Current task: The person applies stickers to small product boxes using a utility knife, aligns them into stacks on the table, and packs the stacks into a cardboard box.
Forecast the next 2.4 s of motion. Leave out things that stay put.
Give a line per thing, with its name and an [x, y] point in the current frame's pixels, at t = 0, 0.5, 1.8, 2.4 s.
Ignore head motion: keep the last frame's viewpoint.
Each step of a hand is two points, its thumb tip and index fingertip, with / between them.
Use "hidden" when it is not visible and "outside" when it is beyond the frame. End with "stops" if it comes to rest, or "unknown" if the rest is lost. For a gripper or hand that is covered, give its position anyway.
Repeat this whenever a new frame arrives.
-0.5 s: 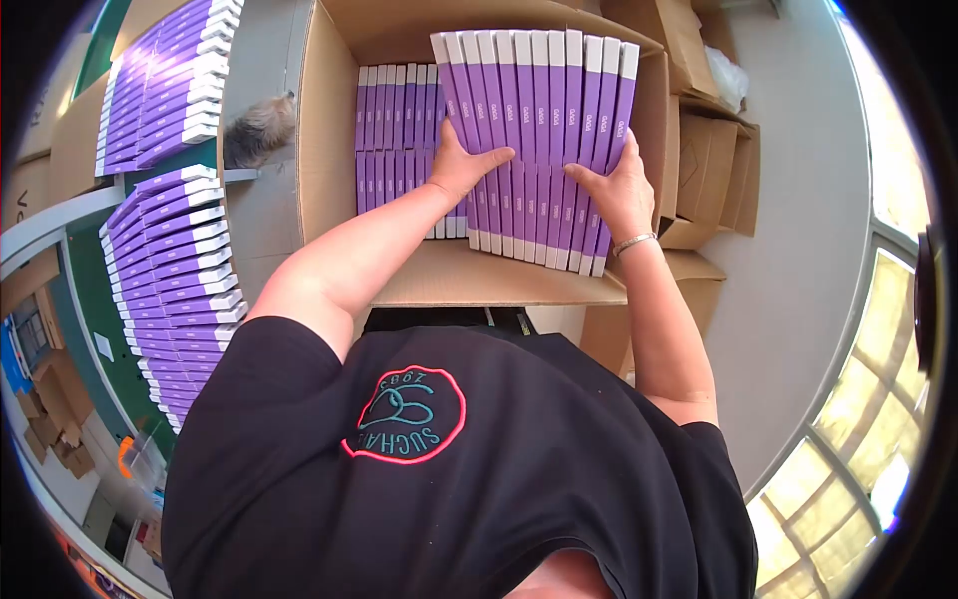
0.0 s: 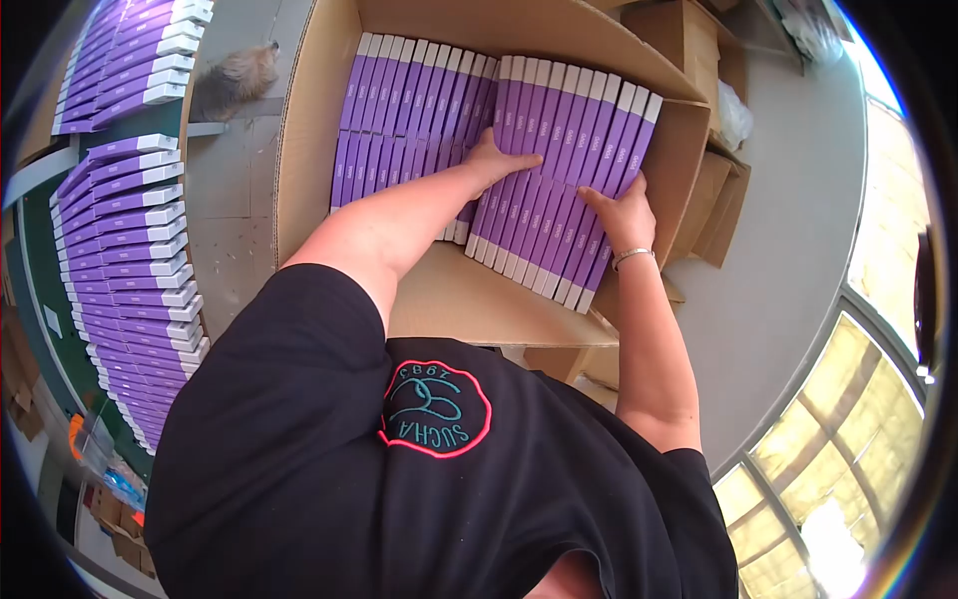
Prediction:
left hand: [533, 164]/[502, 138] [533, 162]/[498, 142] [485, 140]/[484, 152] [488, 156]/[484, 153]
right hand: [586, 193]/[627, 175] [581, 185]/[615, 175] [578, 173]/[605, 181] [567, 171]/[593, 163]

